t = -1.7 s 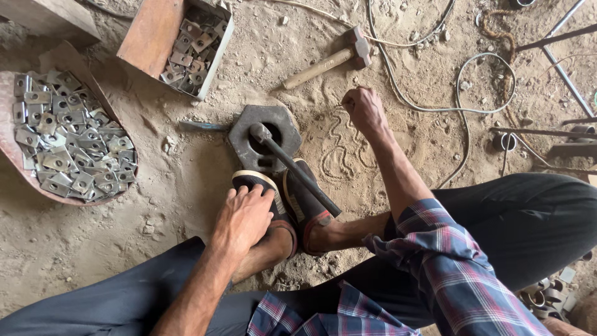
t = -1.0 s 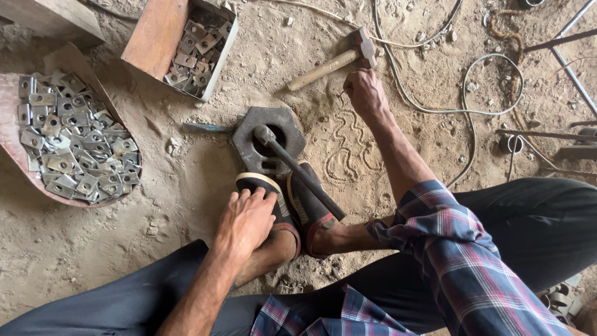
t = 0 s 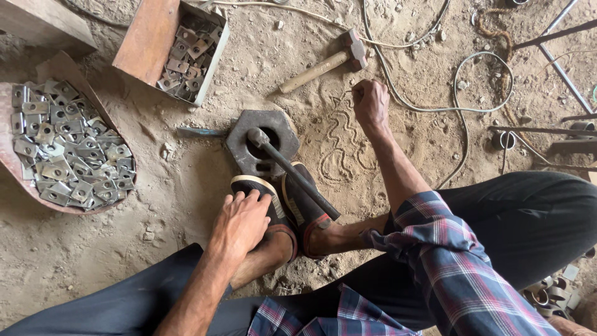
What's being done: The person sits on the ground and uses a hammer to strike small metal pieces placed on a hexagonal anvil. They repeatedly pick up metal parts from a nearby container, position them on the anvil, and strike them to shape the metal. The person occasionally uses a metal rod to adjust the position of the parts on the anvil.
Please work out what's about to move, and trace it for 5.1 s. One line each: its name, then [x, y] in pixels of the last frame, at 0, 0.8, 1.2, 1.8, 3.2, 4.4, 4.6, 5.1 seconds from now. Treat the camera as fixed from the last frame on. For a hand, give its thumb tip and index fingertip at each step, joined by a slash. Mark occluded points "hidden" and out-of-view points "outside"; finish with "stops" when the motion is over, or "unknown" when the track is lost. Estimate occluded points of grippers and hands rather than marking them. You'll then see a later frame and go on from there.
short thin metal rod: [350, 91] [359, 105] [364, 113] hidden hidden [411, 82] [415, 84] [429, 89]
left hand: [268, 218]/[264, 202] [272, 221]/[270, 199] [271, 221]/[268, 202] [273, 221]/[268, 203] [271, 220]/[267, 201] [296, 224]/[293, 208] [406, 275]/[406, 241] [382, 266]/[371, 257]
right hand: [356, 89]/[354, 92] [395, 49]/[388, 62] [353, 107]/[352, 108] [351, 110]/[348, 113] [348, 117]/[349, 120] [398, 72]/[395, 69] [394, 84]/[392, 82] [510, 56]/[500, 54]

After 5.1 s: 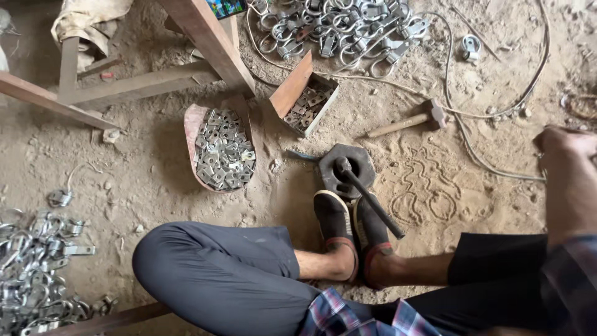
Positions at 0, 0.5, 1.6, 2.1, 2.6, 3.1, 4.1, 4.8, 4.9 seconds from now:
ball-peen hammer with dark metal handle: [368, 196] [368, 196] [368, 196] [368, 196] [368, 196] [368, 196] [344, 168] [359, 162] [358, 164]
small metal plate with a hole: hidden hidden hidden hidden hidden hidden [286, 137] [314, 140] [316, 142]
left hand: [410, 247]/[401, 240] [333, 215]/[333, 209] [330, 200]/[331, 185] [291, 137]/[288, 138] [247, 123]/[238, 119] [188, 148]/[179, 141] [289, 142]/[283, 131] [316, 139]/[310, 134] [310, 135]/[308, 133]
right hand: [583, 108]/[569, 105] [467, 114]/[470, 110] [459, 104]/[436, 145] [278, 277]/[228, 262] outside [355, 187]/[362, 164] [350, 183]/[354, 173] [369, 180]/[370, 170] [366, 182]/[368, 178]

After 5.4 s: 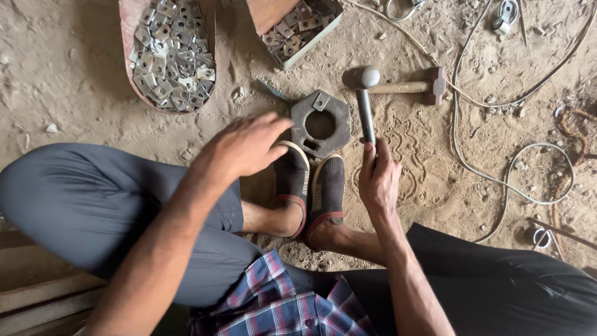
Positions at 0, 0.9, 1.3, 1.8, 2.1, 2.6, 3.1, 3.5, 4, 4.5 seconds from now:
ball-peen hammer with dark metal handle: [367, 119] [359, 110] [339, 130] [352, 126] [343, 128] [341, 129] [353, 122] [364, 134] [361, 120] [368, 118]
left hand: [283, 154]/[287, 125] [288, 153]/[289, 133] [293, 152]/[291, 133] [294, 156]/[294, 135] [296, 161]/[295, 140] [297, 162]/[297, 140] [302, 165]/[306, 138] [299, 162]/[299, 141] [315, 164]/[323, 136] [314, 165]/[325, 136]
right hand: [371, 147]/[368, 149] [360, 138]/[359, 142] [340, 151]/[355, 142] [353, 152]/[364, 143] [344, 151]/[354, 147] [341, 153]/[349, 156] [359, 147]/[357, 156] [363, 156]/[372, 162] [363, 144]/[369, 149] [364, 142]/[374, 148]

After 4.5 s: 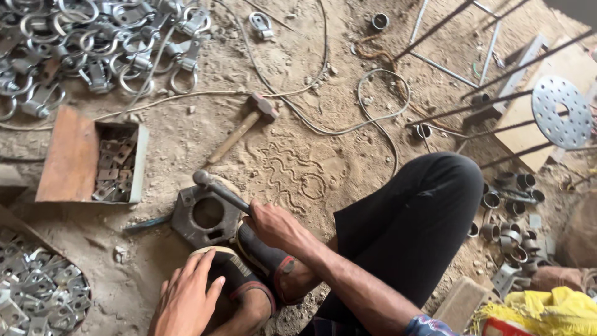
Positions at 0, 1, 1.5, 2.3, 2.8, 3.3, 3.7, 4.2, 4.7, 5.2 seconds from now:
ball-peen hammer with dark metal handle: [232, 198] [234, 209] [235, 208] [236, 206] [233, 208] [233, 209] [231, 201] [206, 206] [213, 210] [221, 201]
small metal plate with a hole: [188, 197] [188, 197] [188, 197] [188, 197] [178, 206] [189, 203] stops
left hand: [221, 280]/[211, 246] [224, 291]/[210, 265] [225, 290]/[211, 265] [206, 232]/[195, 224] [190, 211]/[180, 209] [193, 208]/[181, 209] [180, 237]/[161, 223] [198, 291]/[186, 266] [201, 290]/[184, 263] [203, 289]/[190, 267]
right hand: [246, 218]/[258, 213] [251, 229]/[261, 225] [249, 234]/[263, 225] [248, 232]/[257, 216] [248, 225]/[256, 218] [247, 225]/[257, 221] [246, 213]/[260, 221] [224, 220]/[237, 221] [227, 226]/[241, 224] [237, 213]/[248, 217]

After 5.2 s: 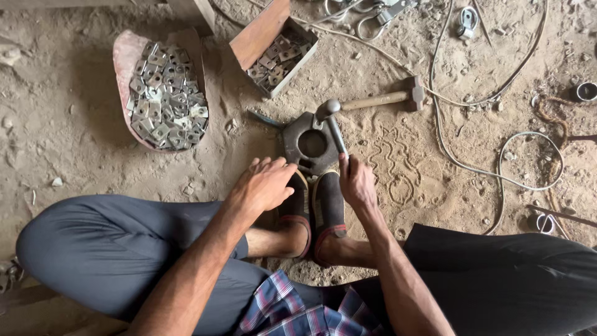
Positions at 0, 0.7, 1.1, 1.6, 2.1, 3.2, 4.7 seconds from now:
ball-peen hammer with dark metal handle: [338, 138] [339, 143] [338, 142] [343, 130] [343, 126] [332, 143] [352, 157]
left hand: [292, 190]/[291, 167] [295, 191]/[294, 168] [292, 194]/[291, 172] [297, 195]/[298, 170] [297, 194]/[298, 167] [292, 193]/[293, 169] [320, 123]/[316, 102]
right hand: [343, 157]/[346, 167] [339, 164]/[348, 171] [344, 161]/[349, 176] [347, 148]/[348, 160] [347, 150]/[349, 154] [335, 162]/[342, 169] [357, 177]/[363, 191]

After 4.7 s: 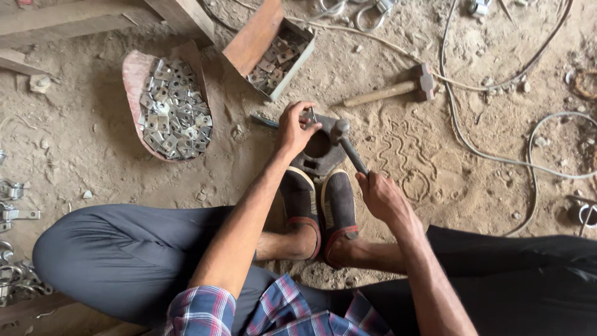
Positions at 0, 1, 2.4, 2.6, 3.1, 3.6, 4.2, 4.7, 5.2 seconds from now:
ball-peen hammer with dark metal handle: [354, 158] [357, 164] [351, 160] [351, 158] [351, 156] [349, 155] [333, 140] [335, 146] [334, 149]
small metal plate with a hole: hidden hidden [275, 111] [308, 121] [312, 123] [311, 124] [305, 126] stops
left hand: [320, 125]/[314, 105] [196, 125]/[178, 115] [282, 112]/[280, 104] [313, 122]/[312, 116] [312, 117]/[303, 109] [309, 116]/[299, 110] [287, 171]/[278, 150] [292, 192]/[289, 167] [293, 189]/[289, 164]
right hand: [361, 177]/[369, 192] [362, 177]/[369, 196] [358, 178]/[368, 190] [356, 178]/[365, 189] [357, 176]/[364, 191] [358, 173]/[365, 189] [339, 159]/[346, 167] [340, 163]/[348, 173] [340, 165]/[346, 178]

